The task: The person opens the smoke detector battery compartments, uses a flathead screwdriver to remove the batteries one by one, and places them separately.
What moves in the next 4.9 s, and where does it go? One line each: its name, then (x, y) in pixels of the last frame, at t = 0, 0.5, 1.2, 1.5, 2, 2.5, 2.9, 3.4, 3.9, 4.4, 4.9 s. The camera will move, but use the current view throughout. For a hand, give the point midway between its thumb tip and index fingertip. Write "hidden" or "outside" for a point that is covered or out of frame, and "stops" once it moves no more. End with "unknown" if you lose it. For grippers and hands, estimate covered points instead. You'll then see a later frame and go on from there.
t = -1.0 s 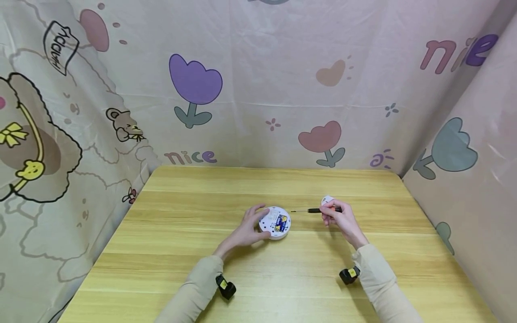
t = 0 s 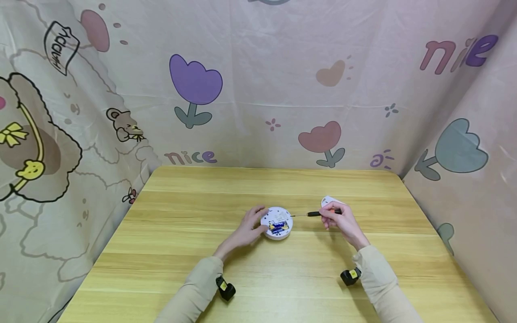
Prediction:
black and orange screwdriver: (316, 214) (314, 216) (311, 218) (310, 218) (304, 220) (300, 220) (303, 219) (306, 218) (301, 219) (307, 218) (309, 216)
right hand: (317, 214) (314, 217) (311, 218) (309, 219) (302, 219) (296, 219) (301, 218) (306, 218) (299, 218) (306, 217) (308, 216)

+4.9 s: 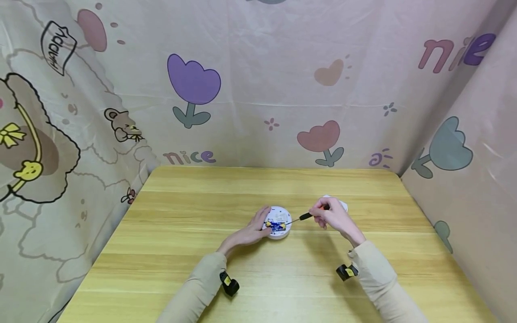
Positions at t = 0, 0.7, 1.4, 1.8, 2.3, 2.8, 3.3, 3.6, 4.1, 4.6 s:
right hand: (307, 215) (309, 215) (316, 217) (316, 226) (311, 227) (308, 230) (308, 231) (303, 224) (287, 228) (280, 231)

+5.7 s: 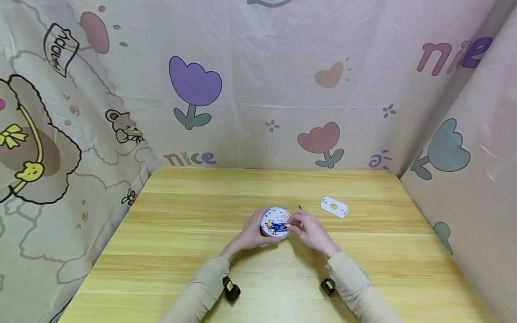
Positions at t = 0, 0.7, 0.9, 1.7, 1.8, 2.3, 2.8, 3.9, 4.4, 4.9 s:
blue and yellow battery: (282, 228) (296, 223) (303, 219) (313, 212) stops
right hand: (283, 230) (298, 225) (304, 222) (314, 217) (314, 218) (312, 218) (312, 219) (313, 217) (311, 219) (293, 225)

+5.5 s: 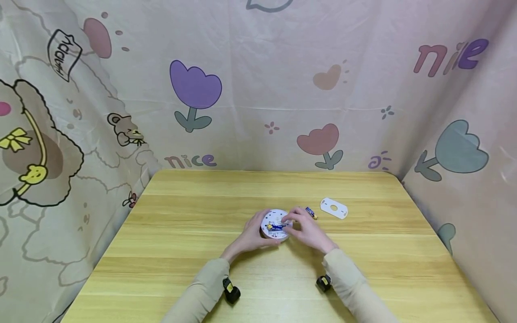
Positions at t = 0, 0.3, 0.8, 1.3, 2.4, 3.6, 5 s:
blue and yellow battery: (275, 227) (275, 227) (275, 227) (276, 227) (278, 219) (310, 204) (321, 211)
right hand: (278, 230) (273, 230) (270, 232) (270, 232) (273, 225) (307, 207) (317, 213)

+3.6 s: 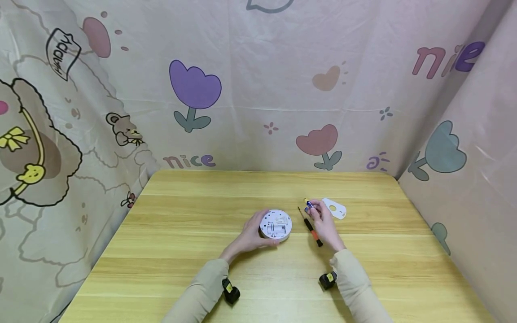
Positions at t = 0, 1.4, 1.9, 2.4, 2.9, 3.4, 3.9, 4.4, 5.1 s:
blue and yellow battery: (309, 205) (320, 211) stops
right hand: (306, 207) (315, 213) (317, 214) (316, 215) (316, 214) (317, 213) (322, 209) (336, 205) (334, 212)

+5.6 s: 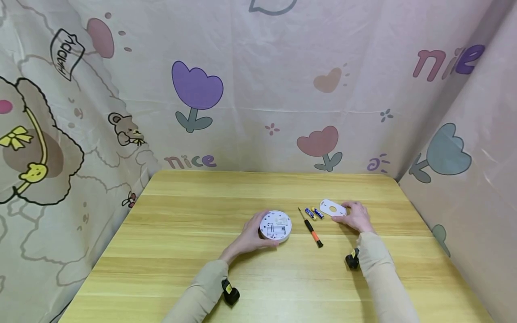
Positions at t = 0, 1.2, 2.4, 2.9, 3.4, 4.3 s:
white oval cover plate: (333, 209) (337, 208) (331, 205) (319, 205) (305, 210) (290, 218)
right hand: (335, 214) (337, 218) (330, 214) (318, 213) (305, 218) (290, 226)

